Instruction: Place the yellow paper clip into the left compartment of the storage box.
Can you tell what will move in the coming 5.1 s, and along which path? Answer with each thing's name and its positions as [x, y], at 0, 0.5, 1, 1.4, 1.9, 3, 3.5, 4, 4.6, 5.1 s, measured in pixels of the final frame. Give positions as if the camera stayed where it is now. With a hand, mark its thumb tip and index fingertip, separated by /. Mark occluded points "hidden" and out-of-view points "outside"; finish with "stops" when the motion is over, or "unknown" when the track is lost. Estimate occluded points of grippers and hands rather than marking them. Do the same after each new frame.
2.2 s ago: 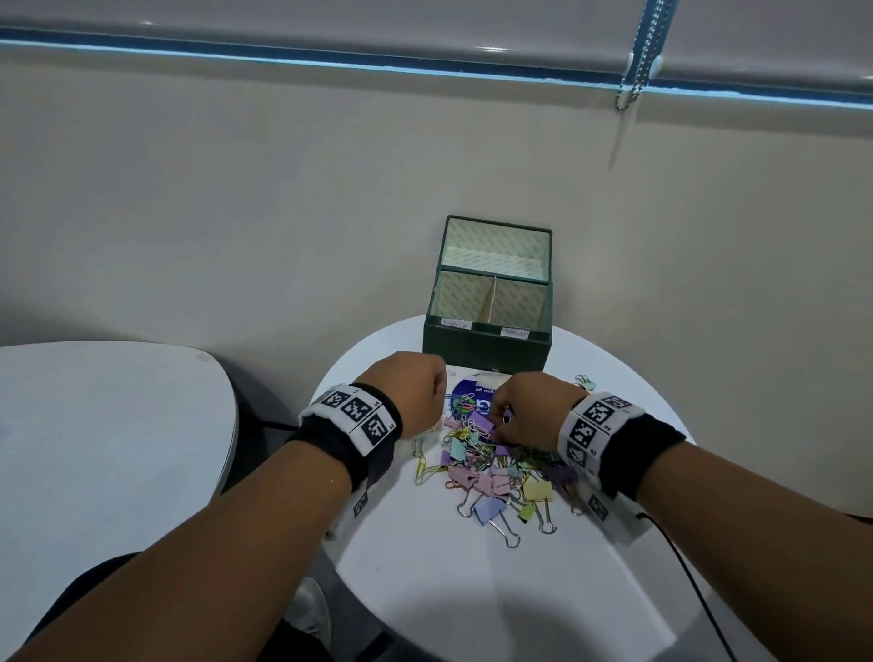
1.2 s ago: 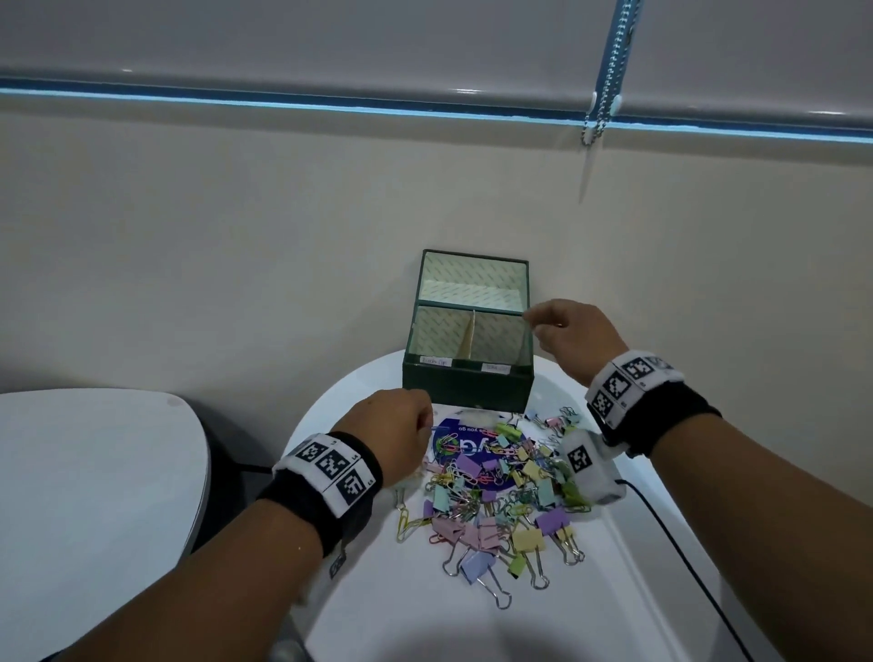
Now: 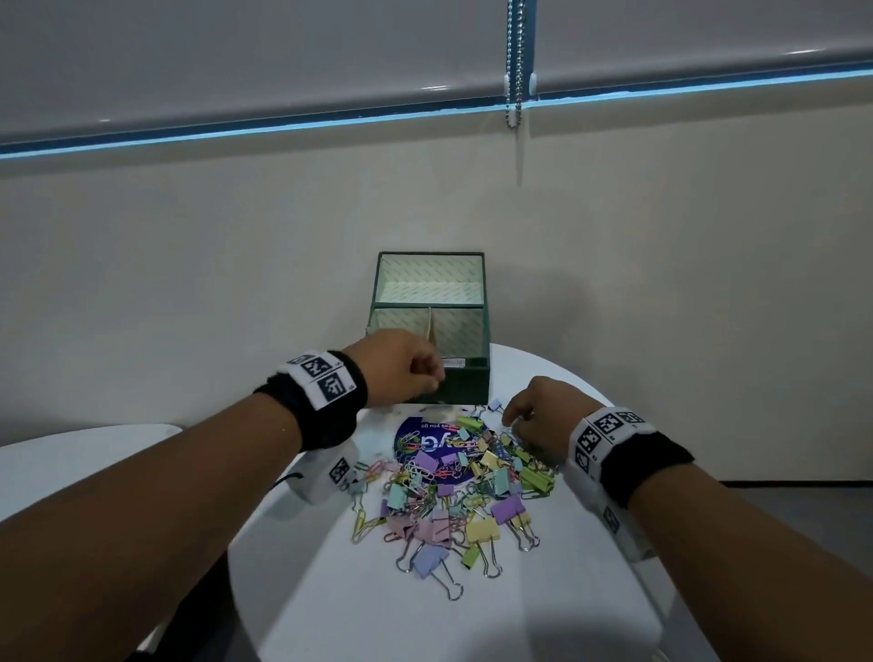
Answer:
white paper clip: hidden hidden hidden hidden hidden [513, 366] [478, 337] hidden hidden hidden
left hand: [438, 381]/[441, 379] [408, 437]/[429, 433] [390, 414]/[383, 416] [369, 422]/[382, 435] [412, 452]/[419, 447] [390, 358]/[396, 354] [416, 339]/[426, 332] [366, 427]/[373, 422] [376, 472]/[375, 468] [355, 453]/[368, 452]
right hand: [519, 424]/[503, 423] [515, 432]/[512, 436] [513, 426]/[511, 435] [510, 425]/[505, 437] [501, 433]/[493, 434] [494, 363]/[493, 370] [480, 340]/[475, 332] [474, 345]/[465, 341] [434, 464]/[427, 453] [452, 458]/[446, 451]

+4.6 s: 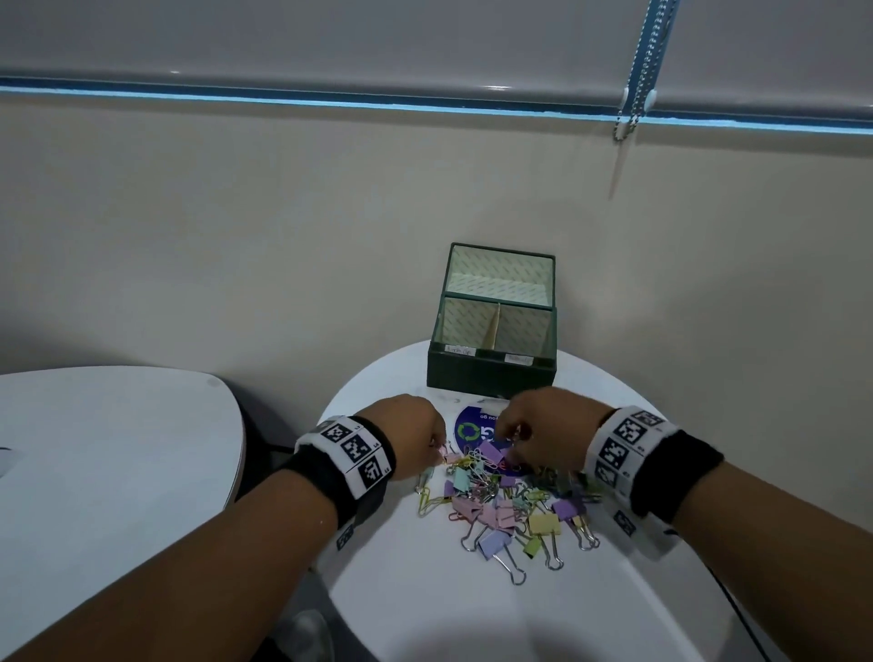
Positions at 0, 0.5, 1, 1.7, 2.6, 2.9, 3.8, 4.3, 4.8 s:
left hand: [443, 450]/[440, 447] [426, 429]/[435, 430] [423, 423]/[434, 423] [422, 448]/[416, 445] [434, 453]/[417, 451] [428, 453]/[420, 451] [426, 454]/[422, 439] [427, 451]/[417, 449] [426, 444]/[411, 452]
right hand: [504, 452]/[495, 441] [518, 450]/[512, 442] [500, 458]/[494, 455] [492, 422]/[483, 428] [482, 467]/[462, 453] [490, 463]/[493, 462] [526, 333]/[532, 350] [539, 329]/[532, 318] [615, 390]/[591, 388]

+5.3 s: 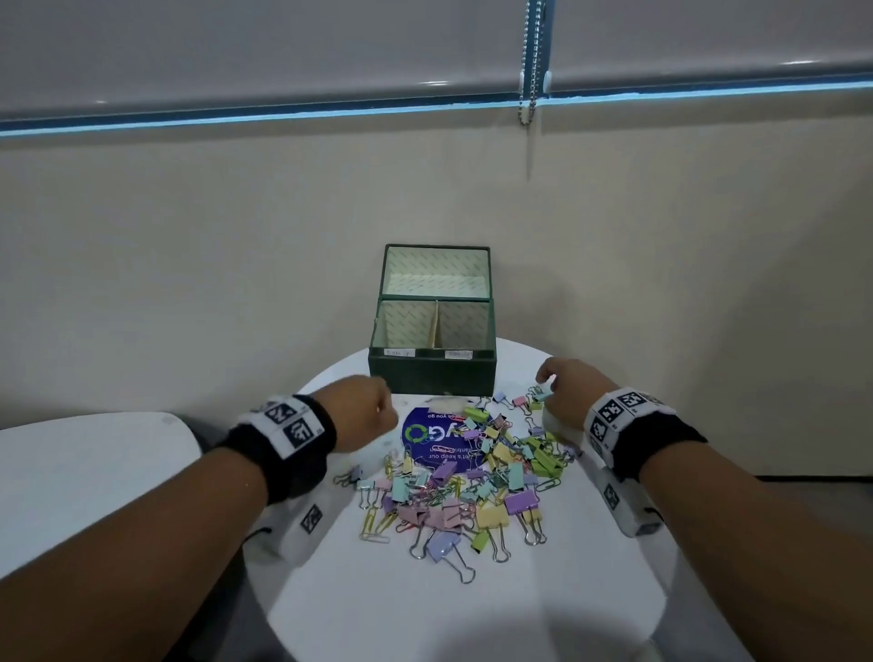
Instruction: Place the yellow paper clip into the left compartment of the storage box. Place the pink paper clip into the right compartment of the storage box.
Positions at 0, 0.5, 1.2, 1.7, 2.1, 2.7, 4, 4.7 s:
left hand: [395, 409]/[379, 419] [459, 321]/[447, 334] [423, 376]/[431, 374] [392, 455]/[405, 447] [381, 441]/[381, 449] [368, 434]/[390, 431] [390, 427]/[393, 435] [457, 313]/[457, 326]
right hand: [556, 396]/[538, 387] [562, 403]/[536, 394] [561, 407]/[552, 398] [501, 373]/[500, 388] [437, 439]/[417, 429] [429, 417]/[440, 427] [494, 352]/[487, 357] [566, 415]/[541, 423]

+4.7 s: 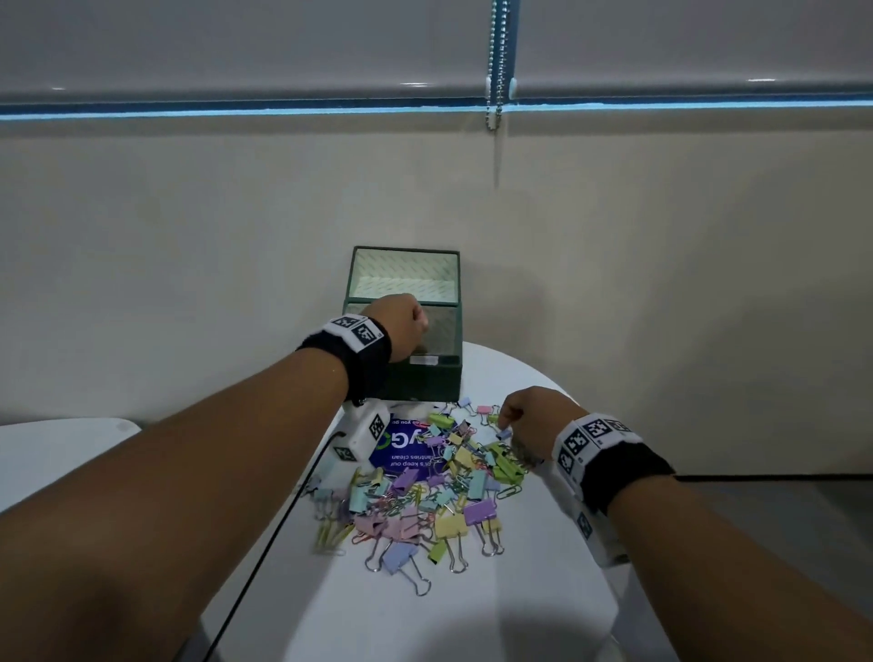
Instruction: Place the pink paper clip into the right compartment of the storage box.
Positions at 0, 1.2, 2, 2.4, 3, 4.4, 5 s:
small purple binder clip: hidden hidden hidden hidden [479, 410] [398, 472] hidden
left hand: [419, 318]/[419, 331] [436, 361]/[437, 363] [383, 463]/[413, 452] [385, 456]/[401, 439] [397, 492]/[404, 470] [345, 485]/[345, 492] [345, 516]/[363, 498]
right hand: [527, 421]/[503, 429] [520, 434]/[529, 433] [502, 400]/[485, 415] [459, 435]/[472, 442] [463, 385]/[455, 388] [392, 490]/[389, 496] [388, 490]/[398, 497]

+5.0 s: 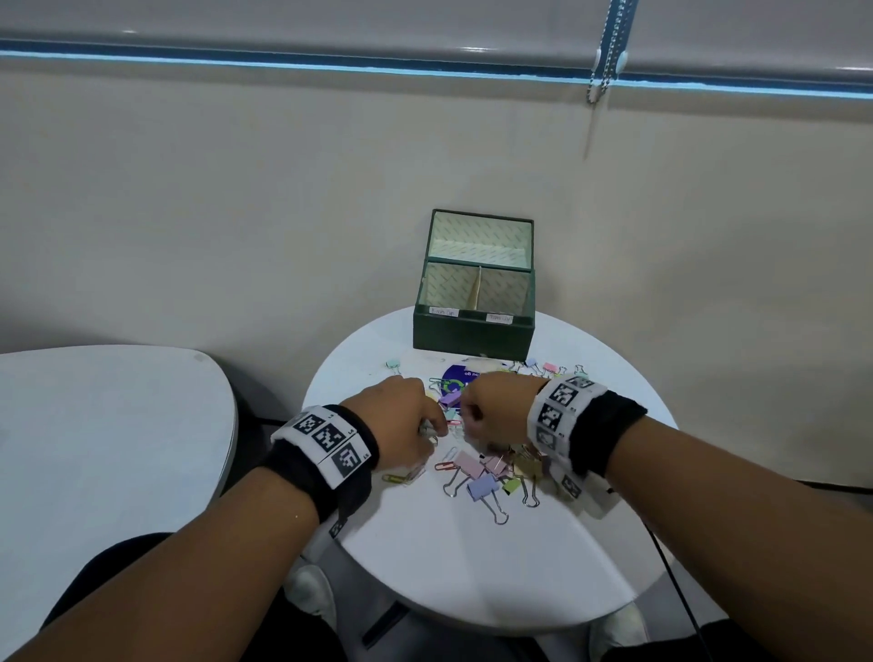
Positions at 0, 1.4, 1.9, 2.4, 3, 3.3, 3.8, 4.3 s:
left hand: [437, 441]/[451, 430] [459, 428]/[451, 434] [462, 427]/[452, 413] [467, 425]/[466, 424] [448, 403]/[453, 392] [462, 424]/[454, 420] [459, 416]/[451, 407] [464, 388]/[455, 398]
right hand: [472, 426]/[479, 434] [501, 394]/[504, 399] [487, 429]/[490, 423] [519, 345]/[507, 337] [484, 424]/[495, 423] [490, 426]/[494, 422] [524, 281]/[515, 281] [546, 351]/[546, 358]

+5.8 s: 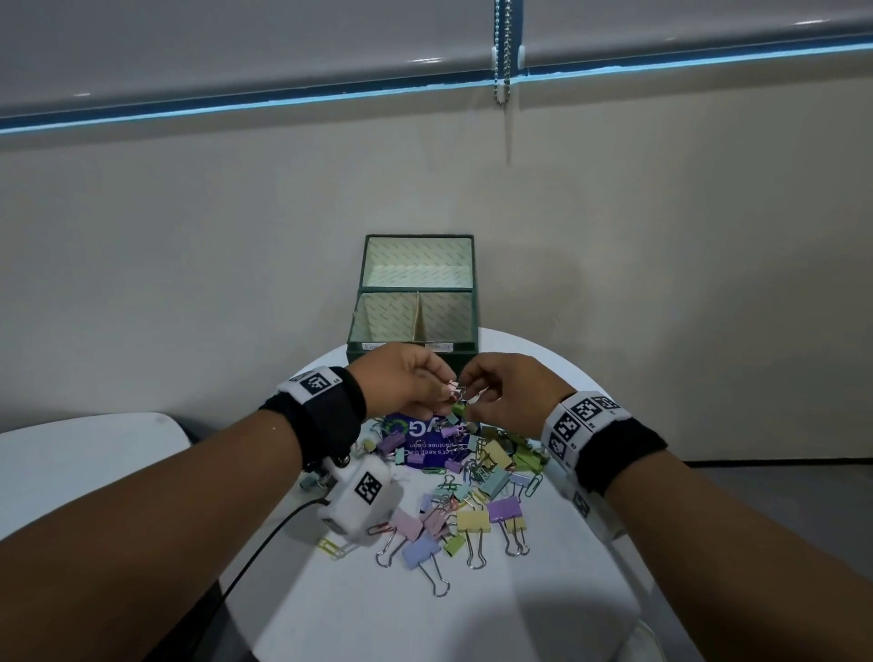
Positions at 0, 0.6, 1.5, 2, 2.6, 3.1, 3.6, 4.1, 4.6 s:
left hand: [447, 393]/[449, 382] [454, 385]/[455, 382] [453, 387]/[459, 383] [404, 410]/[404, 422] [430, 424]/[421, 422] [411, 390]/[434, 391] [432, 440]/[442, 439] [384, 385]/[378, 385] [388, 352]/[386, 359]
right hand: [463, 414]/[460, 389] [466, 382]/[461, 386] [461, 393]/[459, 382] [515, 354]/[511, 351] [476, 417]/[469, 415] [486, 417]/[457, 407] [479, 424]/[477, 428] [520, 351]/[510, 345] [464, 430]/[453, 430]

